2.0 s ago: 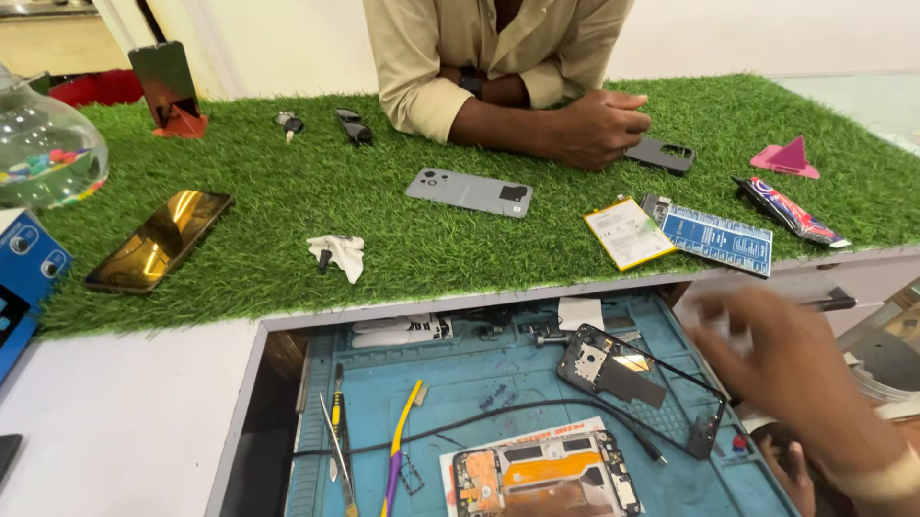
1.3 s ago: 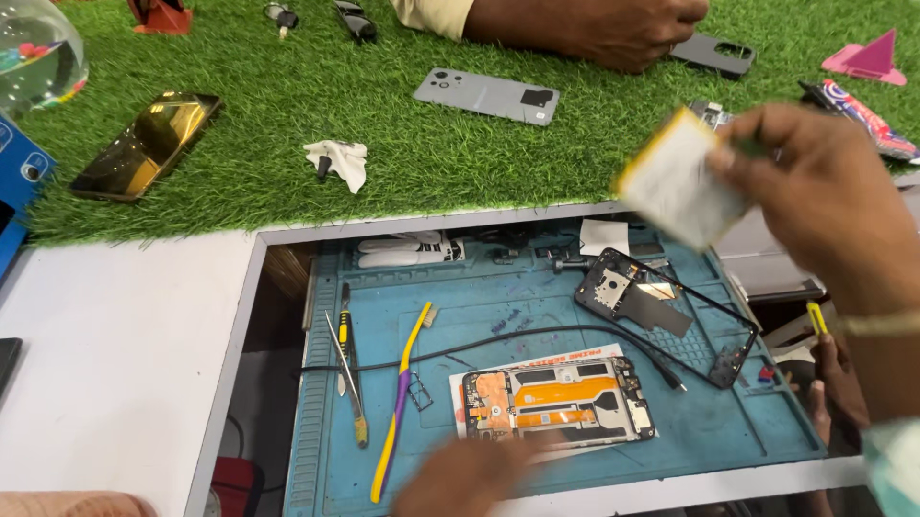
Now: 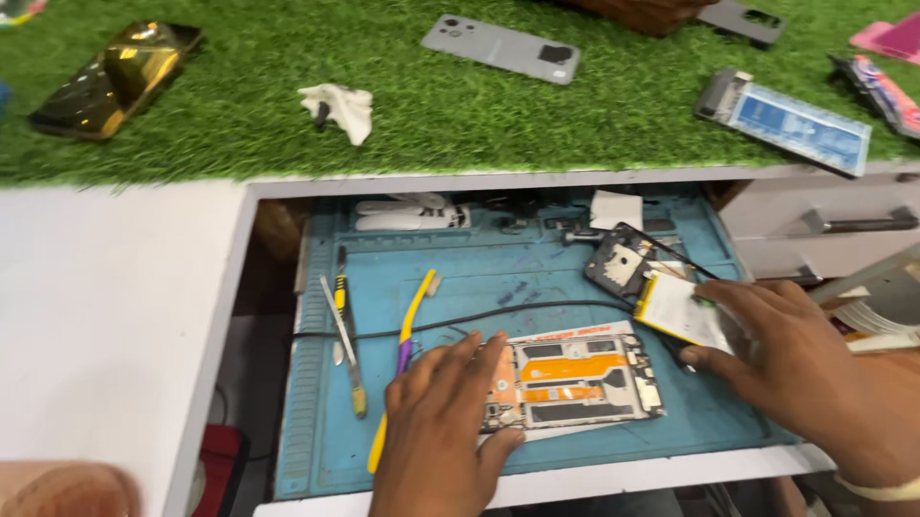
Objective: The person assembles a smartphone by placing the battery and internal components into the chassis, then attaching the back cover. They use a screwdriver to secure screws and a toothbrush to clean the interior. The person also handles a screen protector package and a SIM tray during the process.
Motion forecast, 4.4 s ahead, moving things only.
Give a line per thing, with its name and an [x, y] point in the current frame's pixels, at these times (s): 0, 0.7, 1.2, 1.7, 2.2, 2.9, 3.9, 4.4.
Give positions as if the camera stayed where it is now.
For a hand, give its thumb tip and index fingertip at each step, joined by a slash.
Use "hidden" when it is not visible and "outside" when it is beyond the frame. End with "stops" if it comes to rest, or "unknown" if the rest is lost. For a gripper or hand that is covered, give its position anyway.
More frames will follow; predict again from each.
left hand: [518, 443]/[497, 329] [528, 439]/[507, 325] [527, 441]/[505, 326] [524, 441]/[505, 329] [525, 441]/[503, 327] [524, 444]/[500, 328] [525, 441]/[518, 399] [536, 448]/[520, 402]
right hand: [683, 355]/[702, 289] [566, 417]/[538, 391] [573, 424]/[537, 398] [569, 427]/[534, 400] [564, 423]/[531, 397] [561, 420]/[531, 396] [557, 417]/[538, 397] [578, 424]/[559, 404]

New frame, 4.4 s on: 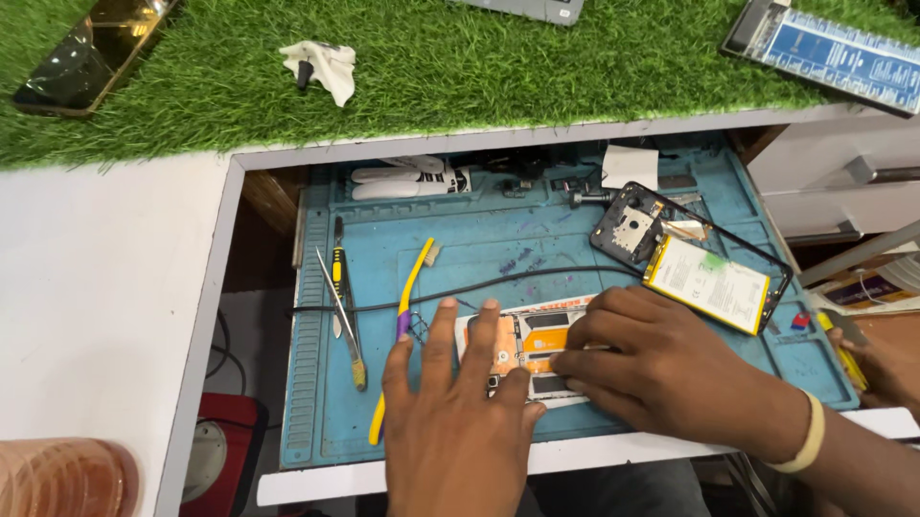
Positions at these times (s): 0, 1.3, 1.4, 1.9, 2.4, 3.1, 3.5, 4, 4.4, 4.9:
left hand: [540, 414]/[524, 368] [525, 408]/[523, 378] [521, 414]/[524, 378] [520, 408]/[526, 372] [520, 408]/[529, 367] [523, 406]/[529, 365] [522, 404]/[526, 365] [537, 414]/[524, 358] [543, 411]/[523, 362] [539, 423]/[525, 373]
right hand: [583, 390]/[562, 370] [583, 390]/[555, 365] [571, 389]/[543, 366] [576, 389]/[544, 361] [579, 395]/[543, 365] [571, 399]/[537, 373] [567, 416]/[533, 366] [564, 416]/[549, 368] [670, 301]/[674, 274] [706, 314]/[703, 227]

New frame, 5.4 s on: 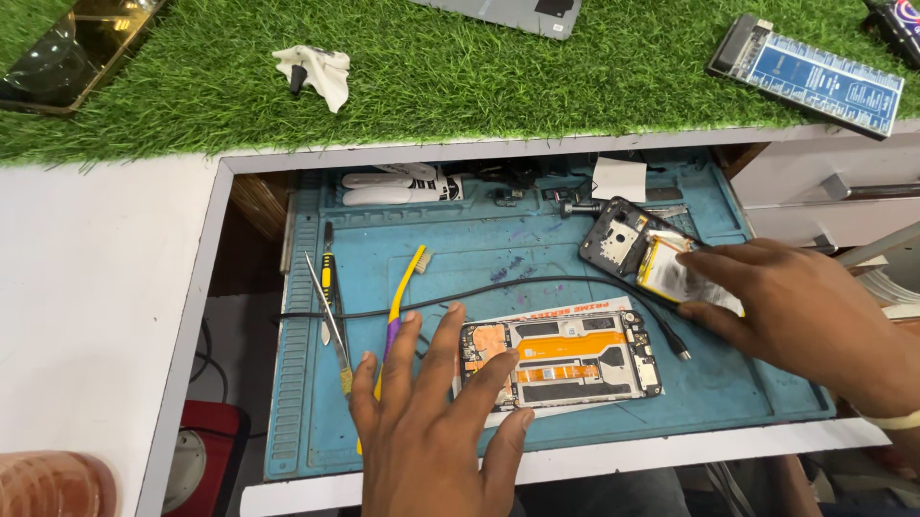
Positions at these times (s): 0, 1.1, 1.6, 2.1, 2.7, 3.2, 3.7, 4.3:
white phone battery with yellow edges: [693, 277] [693, 283] [588, 382] [592, 360] [571, 360] [569, 361] [570, 360] [560, 363]
left hand: [521, 420]/[508, 364] [539, 413]/[518, 341] [545, 396]/[495, 300] [489, 393]/[469, 323] [509, 424]/[483, 325] [511, 413]/[486, 333] [532, 424]/[528, 363] [532, 414]/[529, 359]
right hand: [689, 309]/[688, 249] [730, 308]/[730, 263] [622, 431]/[594, 359] [619, 414]/[594, 321] [599, 416]/[581, 332] [597, 396]/[582, 337] [615, 387]/[593, 345] [575, 374]/[558, 344]

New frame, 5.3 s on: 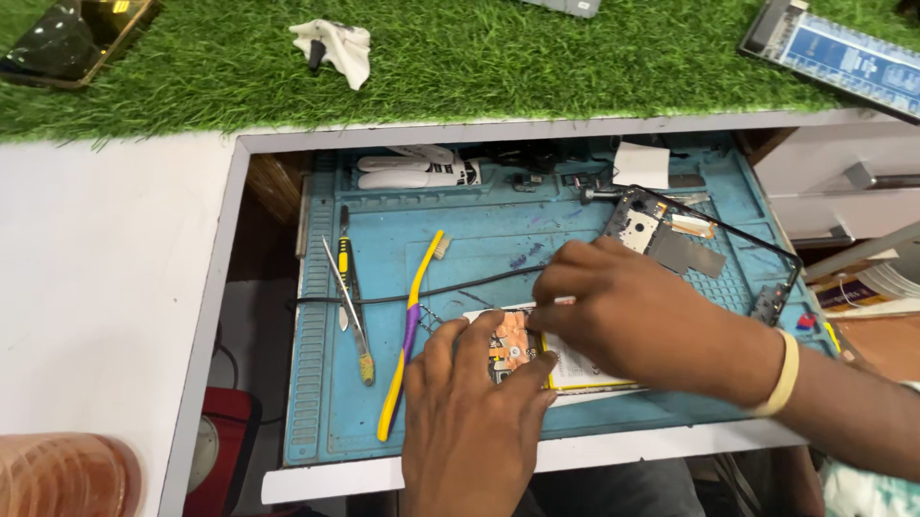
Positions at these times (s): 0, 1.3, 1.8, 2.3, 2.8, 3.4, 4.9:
white phone battery with yellow edges: [578, 365] [605, 346] [613, 346] [627, 355] stops
black phone inner frame: [700, 253] [700, 253] [700, 253] [695, 261] [699, 266] [580, 344] [609, 361]
left hand: [550, 402]/[547, 358] [537, 382]/[521, 324] [533, 376]/[522, 336] [503, 352]/[498, 323] [472, 345]/[469, 309] [514, 350]/[486, 287] [559, 344]/[531, 256]
right hand: [566, 352]/[534, 331] [637, 374]/[632, 330] [621, 374]/[618, 332] [721, 305]/[749, 221] [770, 270]/[769, 248] [672, 333]/[692, 340] [666, 334]/[661, 322]

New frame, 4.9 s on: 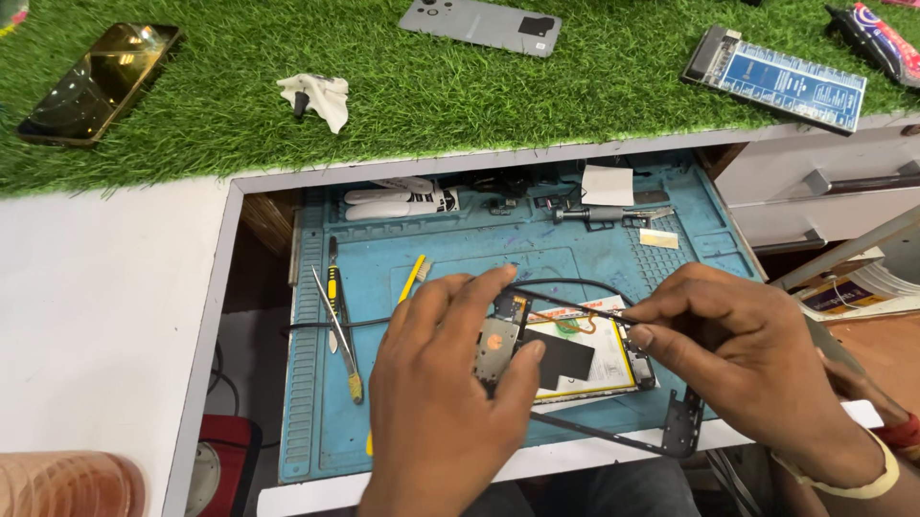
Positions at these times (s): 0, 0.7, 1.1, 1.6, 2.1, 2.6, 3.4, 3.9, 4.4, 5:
black phone inner frame: [582, 366] [582, 372] [573, 373] [584, 360] [556, 348] [554, 355] [541, 363] stops
left hand: [533, 352]/[502, 272] [552, 336]/[522, 306] [571, 352]/[528, 315] [573, 376]/[528, 352] [509, 418]/[464, 282] [502, 430]/[468, 300] [506, 442]/[479, 310] stops
right hand: [640, 339]/[636, 328] [640, 363]/[644, 341] [639, 373]/[660, 361] [641, 413]/[656, 389] [614, 380]/[630, 369] [595, 390]/[592, 361] [554, 406]/[540, 390] [560, 407]/[534, 390] [571, 407]/[535, 390] [572, 402]/[534, 391]

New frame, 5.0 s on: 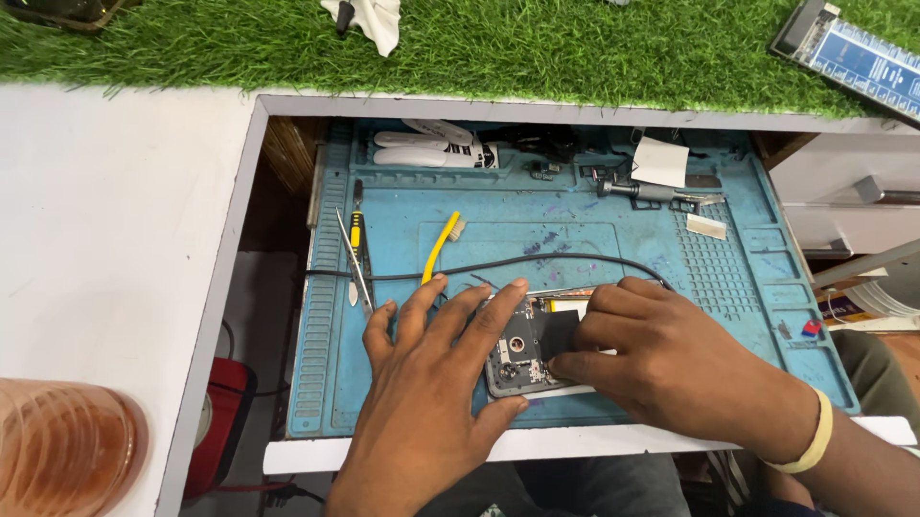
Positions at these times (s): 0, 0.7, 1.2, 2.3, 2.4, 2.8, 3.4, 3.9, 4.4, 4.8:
right hand: [596, 386]/[559, 370] [592, 392]/[561, 374] [599, 391]/[549, 374] [600, 387]/[553, 371] [601, 384]/[551, 371] [603, 388]/[555, 375] [604, 387]/[562, 369] [604, 391]/[565, 366] [610, 391]/[561, 361] [621, 410]/[593, 302]

